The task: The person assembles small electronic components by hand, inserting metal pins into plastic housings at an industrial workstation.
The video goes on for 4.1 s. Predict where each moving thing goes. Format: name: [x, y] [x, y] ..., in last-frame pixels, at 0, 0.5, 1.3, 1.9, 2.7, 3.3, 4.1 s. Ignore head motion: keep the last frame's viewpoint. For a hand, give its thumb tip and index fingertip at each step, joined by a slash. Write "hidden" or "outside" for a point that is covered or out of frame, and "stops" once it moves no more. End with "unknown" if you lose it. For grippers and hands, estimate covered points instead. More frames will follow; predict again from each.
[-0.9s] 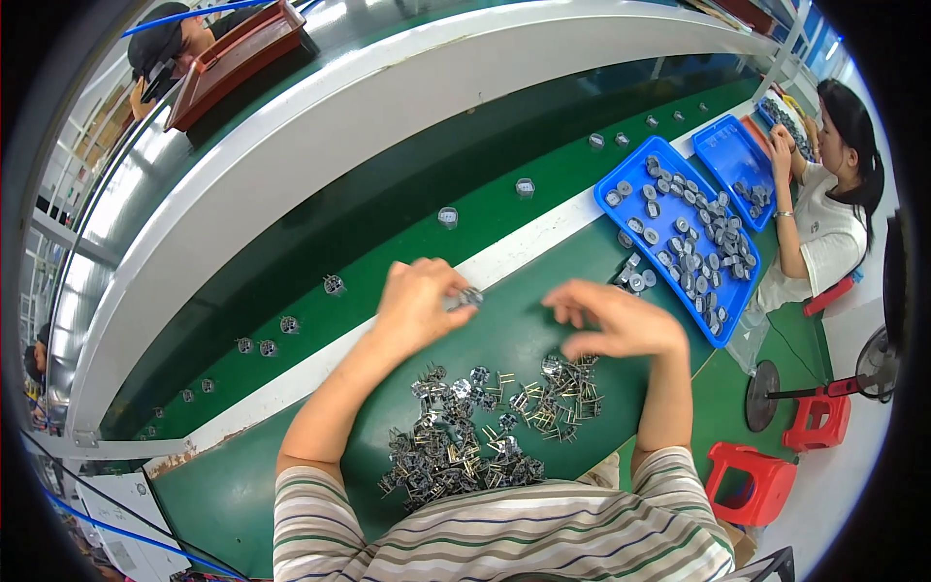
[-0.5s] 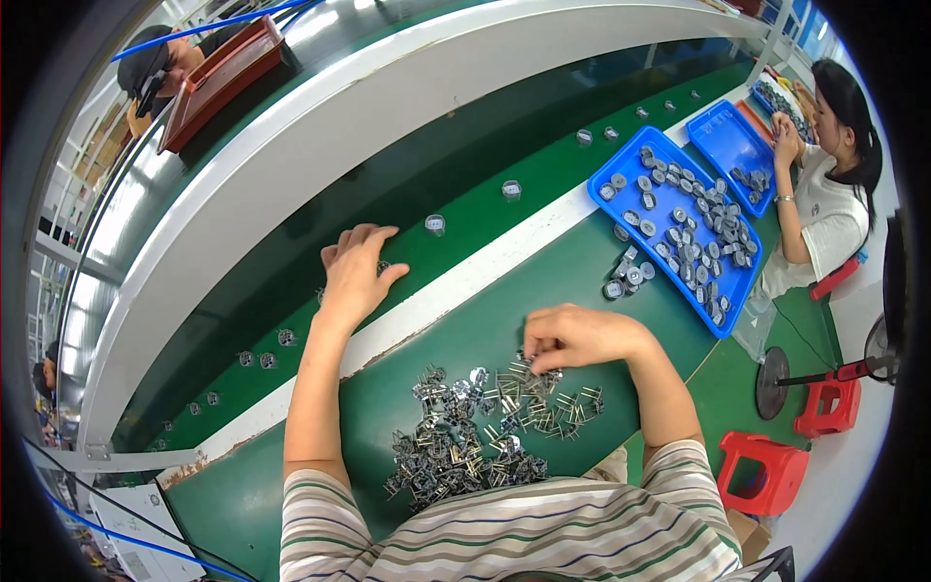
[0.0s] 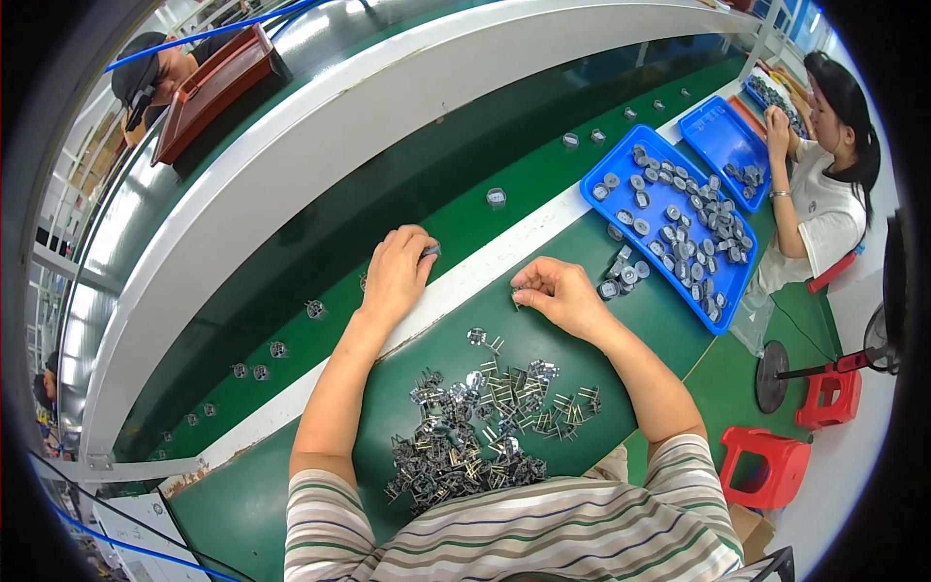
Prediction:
round grey plastic housing: [431, 250] [492, 304] [491, 309] [424, 263] [382, 273] stops
round grey plastic housing: [496, 196] [496, 196] [496, 196] [496, 196] [482, 280] [488, 309] [326, 302]
metal pin insert: [516, 301] [522, 284] [498, 305] hidden hidden hidden hidden
metal pin insert: hidden hidden hidden [494, 349] [504, 312] [495, 310] hidden
left hand: [432, 258]/[432, 245] [495, 322]/[494, 288] [498, 321]/[492, 298] [435, 277]/[425, 261] [487, 298]/[485, 275] [502, 327]/[496, 302] [465, 288]/[463, 254]
right hand: [517, 296]/[518, 284] [527, 294]/[528, 284] [503, 301]/[507, 293] [500, 353]/[507, 339] [510, 311]/[515, 301] [501, 307]/[506, 301] [563, 302]/[557, 267]

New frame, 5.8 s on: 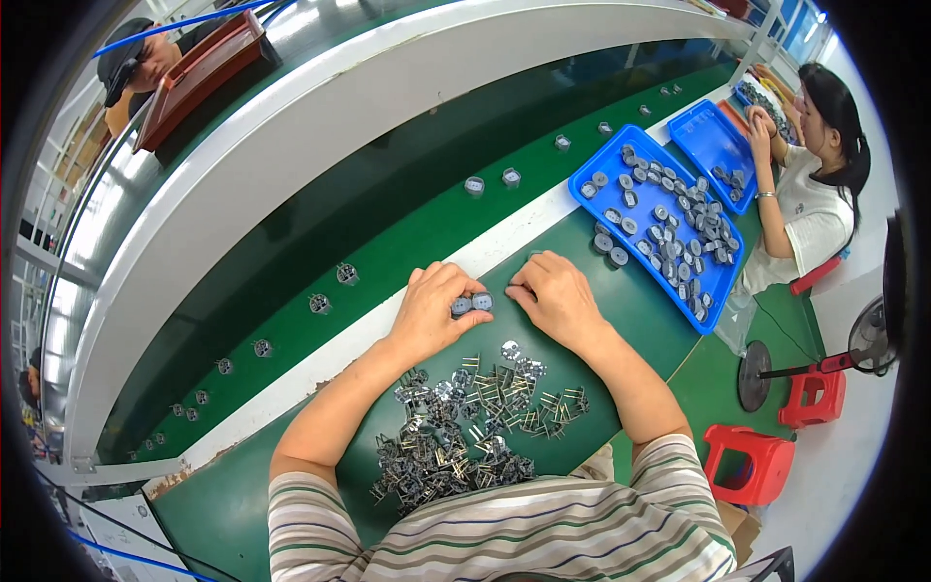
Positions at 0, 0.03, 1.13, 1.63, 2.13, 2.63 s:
round grey plastic housing: [482, 301] [482, 304] [483, 306] [380, 253] [369, 265] [369, 265]
round grey plastic housing: [461, 306] [460, 309] hidden [447, 319] [458, 303] [470, 307]
metal pin insert: [508, 291] [507, 294] [486, 304] hidden hidden hidden
metal pin insert: [511, 349] [511, 349] [511, 349] [508, 345] [504, 349] [489, 311]
left hand: [488, 322]/[480, 294] [489, 325]/[481, 295] [490, 325]/[482, 300] [388, 268]/[376, 251] [468, 324]/[457, 294] [480, 327]/[467, 299]
right hand: [512, 290]/[526, 286] [512, 291]/[524, 287] [514, 335]/[510, 313] [521, 357]/[504, 341] [505, 352]/[502, 347] [494, 307]/[499, 300]

